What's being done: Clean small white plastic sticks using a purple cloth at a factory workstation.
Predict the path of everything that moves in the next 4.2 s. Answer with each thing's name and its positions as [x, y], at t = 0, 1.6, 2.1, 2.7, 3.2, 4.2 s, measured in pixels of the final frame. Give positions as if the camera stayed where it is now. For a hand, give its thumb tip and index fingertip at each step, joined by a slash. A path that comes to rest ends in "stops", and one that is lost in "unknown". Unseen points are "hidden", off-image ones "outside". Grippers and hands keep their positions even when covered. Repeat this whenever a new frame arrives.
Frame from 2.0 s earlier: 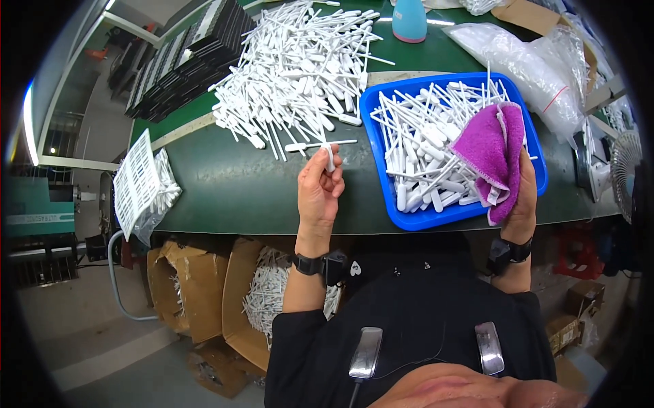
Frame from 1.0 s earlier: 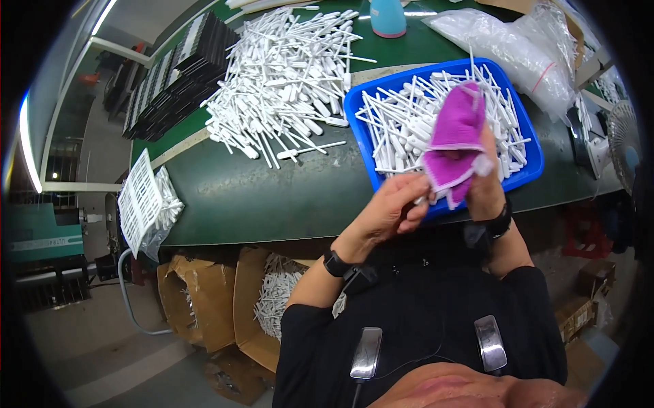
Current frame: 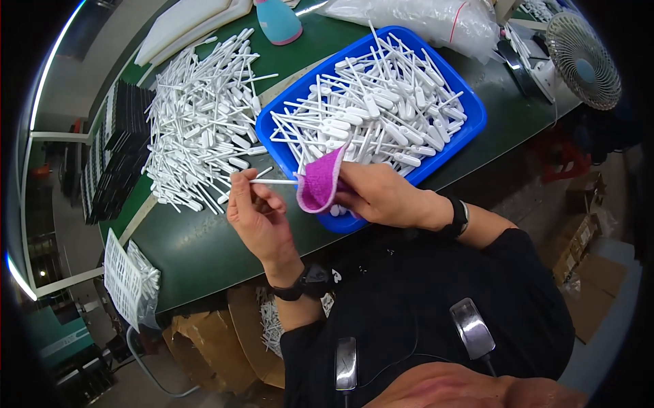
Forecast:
purple cloth: [321, 182] [440, 94] [423, 95] [330, 135] [337, 151] [363, 175]
white plastic stick: hidden [248, 191] [244, 173] hidden hidden [305, 181]
left hand: [234, 180]/[252, 170] [245, 216]/[247, 207] [243, 197]/[251, 187] [332, 168]/[333, 163] [351, 192]/[353, 199] [248, 195]/[262, 180]
right hand: [335, 197]/[328, 183] [464, 81]/[444, 69] [446, 75]/[414, 67] [370, 110]/[342, 110] [346, 123]/[325, 136] [372, 175]/[353, 168]

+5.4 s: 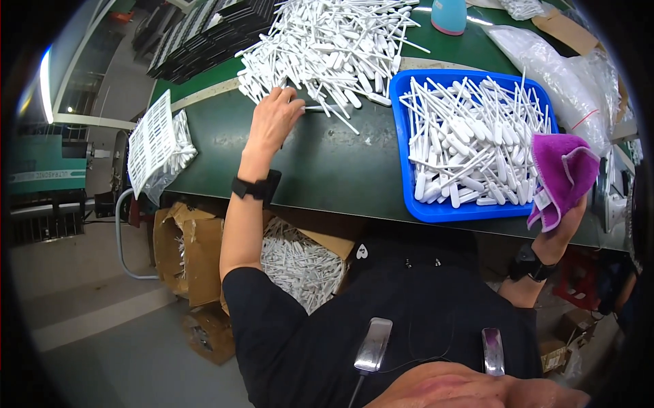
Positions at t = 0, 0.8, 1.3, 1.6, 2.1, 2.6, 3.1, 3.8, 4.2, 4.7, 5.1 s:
purple cloth: [562, 173] [530, 162] [516, 146] [468, 142] [490, 141] [447, 159] [435, 160] [427, 191] [436, 159] [511, 143] [551, 152]
white plastic stick: [310, 108] [373, 123] [398, 122] [453, 163] hidden hidden hidden [402, 141] [388, 140] hidden hidden
left hand: [302, 110]/[303, 104] [370, 140]/[382, 126] [390, 139]/[401, 128] [450, 167]/[456, 169] [456, 198]/[455, 212] [444, 181]/[446, 188] [434, 178]/[437, 184] [413, 148]/[419, 157] [345, 116]/[370, 127] [377, 120]/[394, 121] [288, 123]/[279, 122]
right hand: [574, 182]/[567, 164] [551, 167]/[536, 154] [533, 145]/[516, 130] [503, 136]/[479, 120] [517, 129]/[498, 113] [469, 153]/[447, 143] [454, 159]/[435, 152] [446, 167]/[423, 161] [441, 172]/[430, 157] [516, 159]/[513, 141] [559, 148]/[563, 136]

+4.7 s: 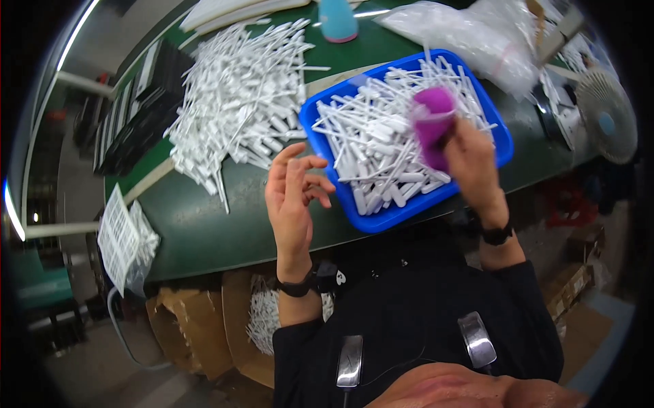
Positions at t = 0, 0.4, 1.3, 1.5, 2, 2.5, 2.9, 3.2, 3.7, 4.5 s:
purple cloth: [433, 122] [480, 111] [412, 148] [404, 142] [423, 138] [424, 131] [399, 149] [388, 151] [361, 209] [480, 114]
white plastic stick: hidden hidden hidden hidden [257, 164] [283, 164] [388, 213] [365, 200] [319, 176] hidden
left hand: [296, 157]/[312, 151] [228, 183]/[222, 184] [236, 179]/[237, 167] [244, 181]/[243, 169] [262, 170]/[268, 165] [286, 171]/[296, 168] [389, 197]/[396, 210] [384, 184]/[387, 199] [297, 156]/[319, 162] [237, 183]/[234, 177]
right hand: [443, 135]/[434, 120] [486, 103]/[487, 89] [420, 140]/[409, 127] [421, 133]/[408, 124] [448, 122]/[419, 116] [450, 110]/[422, 104] [415, 119]/[393, 124] [409, 130]/[381, 134] [364, 196]/[346, 190] [486, 111]/[485, 97]

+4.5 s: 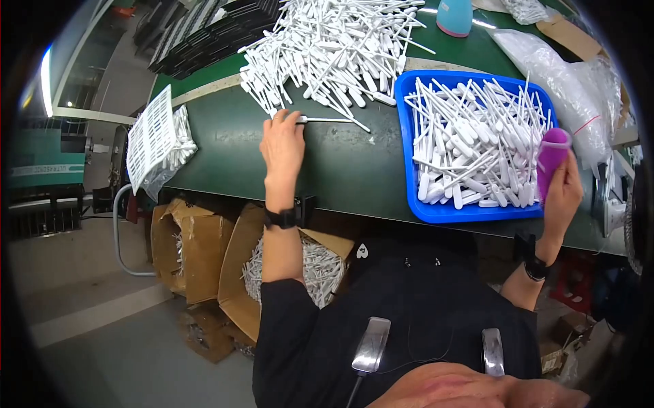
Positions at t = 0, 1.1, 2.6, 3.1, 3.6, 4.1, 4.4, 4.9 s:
purple cloth: [552, 161] [485, 186] [487, 129] [492, 129] [493, 137] [467, 166] [432, 206] [531, 166]
white plastic stick: [319, 119] [371, 120] [442, 171] [443, 165] [461, 203] [425, 167] [397, 144] hidden
left hand: [301, 122]/[301, 115] [364, 134]/[373, 127] [442, 171]/[448, 174] [442, 169]/[447, 170] [468, 186]/[467, 204] [437, 152]/[438, 159] [395, 125]/[413, 136] [404, 128]/[418, 132]
right hand: [558, 161]/[561, 148] [502, 173]/[486, 150] [510, 125]/[486, 109] [522, 117]/[505, 100] [513, 123]/[493, 111] [478, 148]/[457, 142] [434, 182]/[419, 176] [538, 181]/[545, 165]

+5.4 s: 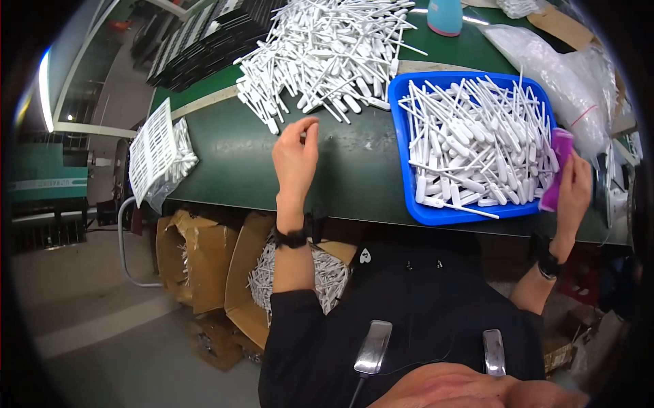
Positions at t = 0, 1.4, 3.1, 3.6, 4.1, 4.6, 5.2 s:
purple cloth: [557, 168] [504, 151] [421, 206] [452, 173] [550, 156] [538, 171] [501, 162]
white plastic stick: hidden [400, 115] [396, 146] [415, 146] hidden hidden hidden
white plastic stick: [375, 102] [375, 102] [375, 102] [375, 102] [375, 102] [367, 124] [362, 115]
left hand: [315, 126]/[312, 120] [395, 145]/[407, 136] [390, 129]/[404, 137] [365, 121]/[386, 122] [362, 124]/[370, 121] [370, 126]/[364, 120] [353, 134]/[365, 127]
right hand: [569, 160]/[569, 151] [530, 146]/[511, 127] [432, 182]/[411, 175] [467, 192]/[467, 166] [561, 164]/[563, 157] [565, 173]/[562, 151] [531, 148]/[510, 125]

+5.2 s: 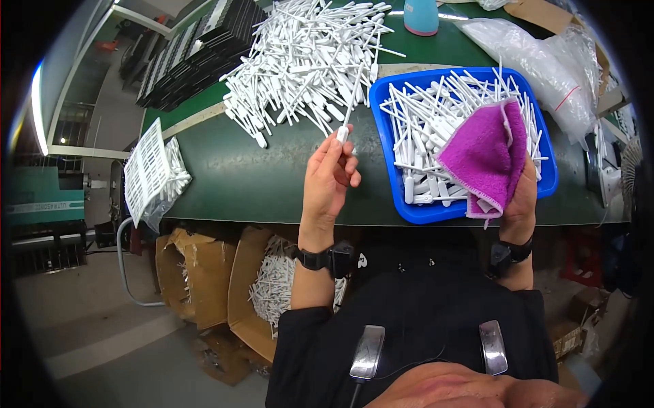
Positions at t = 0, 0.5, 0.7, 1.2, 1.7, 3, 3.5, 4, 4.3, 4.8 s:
purple cloth: [487, 155] [483, 155] [482, 150] [496, 138] [417, 192] [531, 153] [527, 151] [456, 143] [449, 153] [455, 154]
white plastic stick: [345, 122] [341, 121] [344, 120] [446, 202] hidden hidden hidden hidden hidden hidden
white plastic stick: hidden hidden hidden hidden hidden [335, 113] [314, 132] [379, 112] [385, 116] [382, 118]
left hand: [339, 141]/[350, 134] [333, 144]/[344, 138] [339, 143]/[349, 135] [453, 203]/[457, 219] [399, 145]/[404, 147] [335, 115]/[330, 109] [319, 141]/[313, 135] [375, 139]/[383, 129] [380, 142]/[392, 144] [373, 141]/[384, 143]
right hand: [516, 138]/[493, 118] [508, 137]/[488, 125] [502, 133]/[482, 120] [510, 131]/[486, 117] [430, 162]/[410, 156] [549, 141]/[544, 128] [551, 146]/[545, 125] [482, 125]/[459, 113] [476, 131]/[452, 122] [480, 133]/[457, 125]

